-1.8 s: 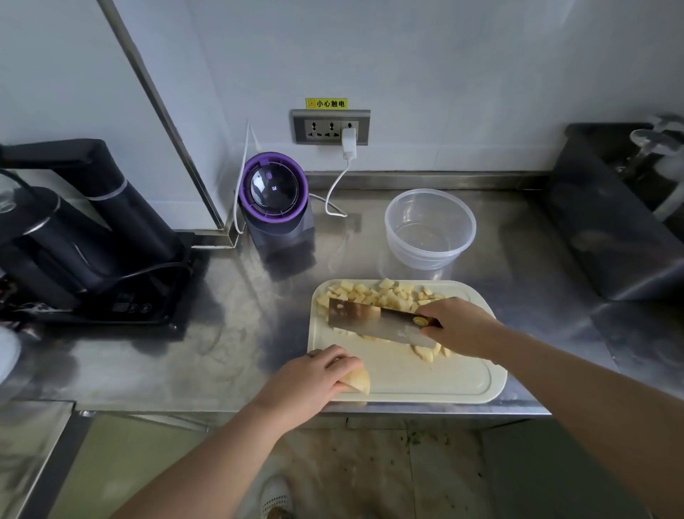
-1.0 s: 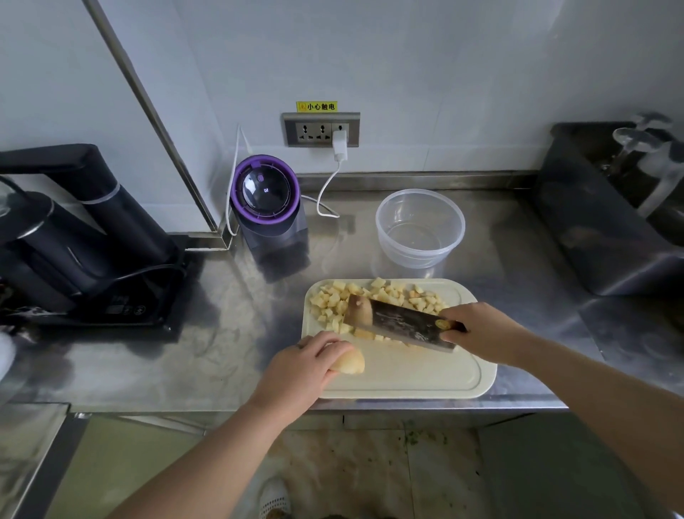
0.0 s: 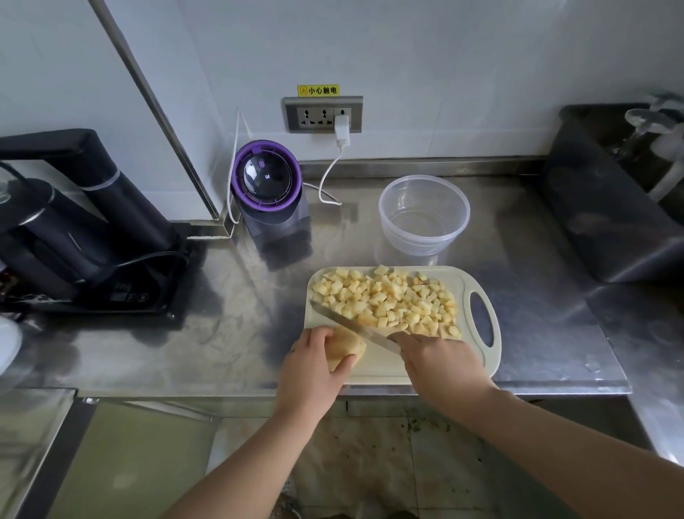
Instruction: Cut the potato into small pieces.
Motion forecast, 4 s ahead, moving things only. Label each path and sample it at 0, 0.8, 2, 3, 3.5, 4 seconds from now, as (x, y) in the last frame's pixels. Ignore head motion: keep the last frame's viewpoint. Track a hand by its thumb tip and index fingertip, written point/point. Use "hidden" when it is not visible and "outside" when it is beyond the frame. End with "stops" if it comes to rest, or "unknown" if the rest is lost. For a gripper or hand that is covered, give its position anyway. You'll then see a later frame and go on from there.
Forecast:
steel cleaver: (363, 331) (365, 330) (368, 331) (349, 332) (362, 326) (360, 332)
right hand: (410, 355)/(386, 329) (414, 358)/(390, 330) (412, 364)/(392, 339) (396, 359)/(372, 341) (405, 350)/(387, 330) (408, 358)/(385, 333)

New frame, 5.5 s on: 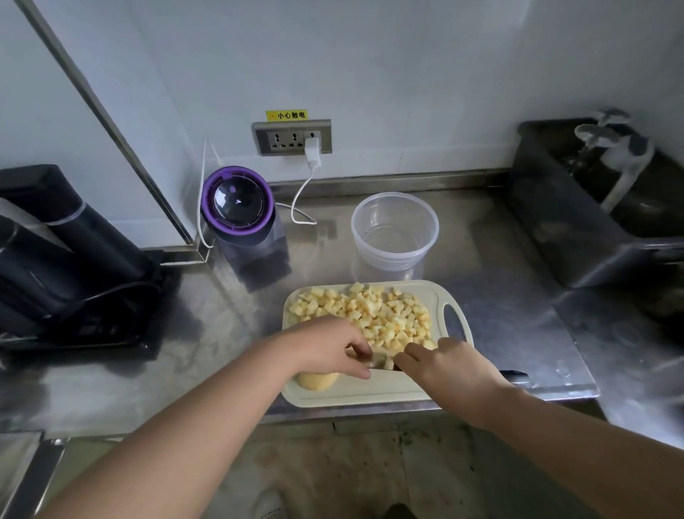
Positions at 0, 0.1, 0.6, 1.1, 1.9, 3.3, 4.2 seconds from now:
steel cleaver: (381, 362) (380, 361) (382, 359) (385, 354) (392, 342) (407, 282) (336, 349)
potato slice: hidden hidden hidden (374, 344) (342, 301) (354, 344) hidden
left hand: (373, 370)/(375, 349) (378, 374)/(378, 343) (377, 349)/(378, 357) (377, 337)/(382, 339) (333, 295)/(355, 282) (347, 338)/(359, 331) (315, 369)/(304, 352)
right hand: (457, 398)/(417, 369) (442, 381)/(409, 355) (466, 400)/(428, 371) (466, 377)/(429, 359) (483, 362)/(445, 350) (437, 301)/(432, 301) (381, 366)/(363, 349)

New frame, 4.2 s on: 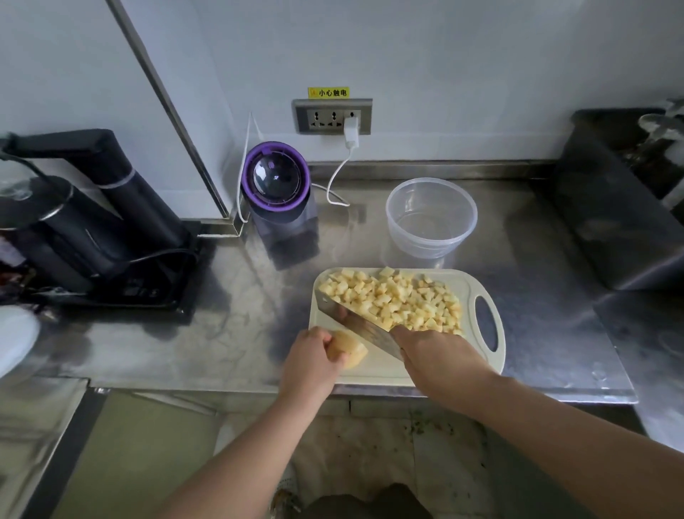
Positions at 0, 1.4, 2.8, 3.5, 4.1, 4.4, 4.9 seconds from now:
steel cleaver: (366, 329) (357, 328) (353, 329) (352, 339) (349, 331) (352, 332) (350, 338)
right hand: (411, 350)/(392, 331) (398, 361)/(382, 342) (397, 360)/(380, 343) (397, 368)/(377, 345) (393, 359)/(376, 343) (396, 360)/(381, 344) (396, 366)/(377, 346)

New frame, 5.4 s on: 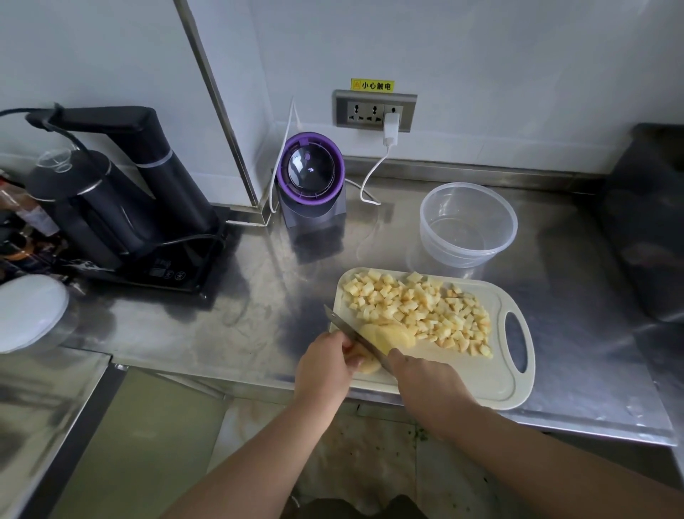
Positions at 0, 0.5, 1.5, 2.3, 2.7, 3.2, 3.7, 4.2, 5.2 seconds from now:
steel cleaver: (363, 342) (394, 307) (460, 294) (443, 303) (434, 306) (439, 309) (433, 309) (372, 353) (370, 344)
left hand: (360, 351)/(353, 343) (325, 316)/(333, 310) (401, 324)/(410, 314) (375, 343)/(371, 341) (377, 348)/(373, 344) (391, 359)/(377, 350) (393, 349)/(385, 342) (363, 357)/(355, 354) (367, 355)/(360, 351)
right hand: (410, 373)/(391, 355) (428, 337)/(427, 336) (490, 332)/(502, 342) (471, 338)/(479, 345) (464, 339)/(469, 343) (468, 341)/(474, 344) (465, 339)/(468, 343) (425, 388)/(401, 361) (425, 379)/(399, 354)

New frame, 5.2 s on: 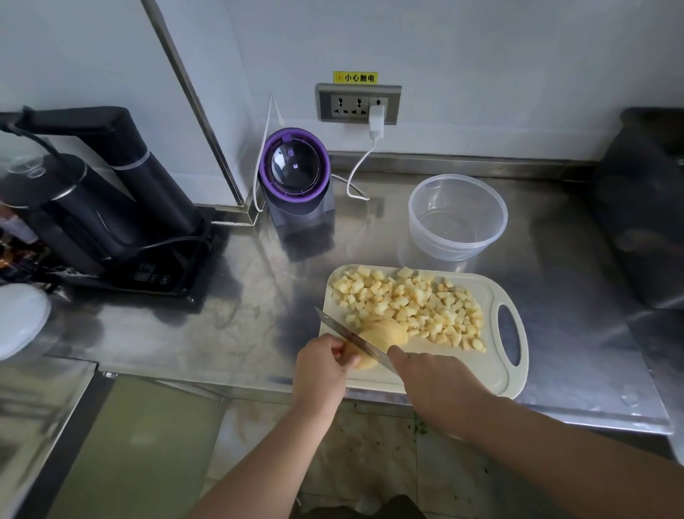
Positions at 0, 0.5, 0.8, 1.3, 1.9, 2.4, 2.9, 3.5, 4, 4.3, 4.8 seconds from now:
steel cleaver: (360, 342) (366, 340) (364, 342) (358, 343) (362, 340) (362, 345) (359, 344) (361, 345) (358, 349) (354, 350) (372, 328)
left hand: (358, 353)/(351, 349) (357, 354)/(352, 349) (354, 355)/(348, 346) (353, 355)/(349, 351) (352, 356)/(346, 348) (352, 357)/(350, 353) (348, 356)/(349, 354) (353, 358)/(350, 353) (351, 357)/(350, 356) (350, 356)/(353, 357) (335, 342)/(336, 330)
right hand: (416, 376)/(389, 351) (415, 373)/(395, 352) (416, 376)/(394, 351) (414, 374)/(387, 351) (412, 373)/(393, 353) (412, 377)/(390, 352) (407, 377)/(388, 359) (412, 380)/(392, 359) (409, 380)/(387, 355) (401, 384)/(383, 359) (414, 355)/(402, 342)

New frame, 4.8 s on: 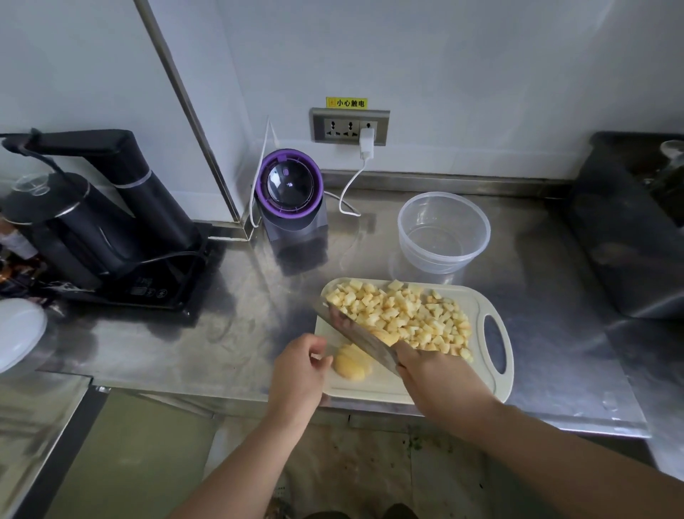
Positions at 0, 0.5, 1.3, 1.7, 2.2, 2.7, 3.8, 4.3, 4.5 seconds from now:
steel cleaver: (363, 338) (378, 329) (383, 329) (400, 310) (387, 281) (387, 309) (377, 315) (370, 306) (374, 308)
thin potato slice: hidden (353, 385) (353, 385) (366, 343) (376, 338) (376, 364) (366, 372) (364, 368) (368, 365)
left hand: (328, 352)/(328, 341) (342, 346)/(351, 338) (348, 367)/(350, 364) (351, 347)/(361, 345) (351, 332)/(357, 330) (347, 367)/(347, 342) (356, 366)/(350, 344) (362, 366)/(355, 352) (361, 366)/(356, 352)
right hand: (403, 364)/(392, 351) (409, 354)/(405, 344) (414, 354)/(412, 349) (418, 349)/(408, 300) (392, 356)/(402, 356) (384, 363)/(392, 363) (369, 384)/(385, 368) (376, 383)/(387, 377) (375, 386)/(392, 372)

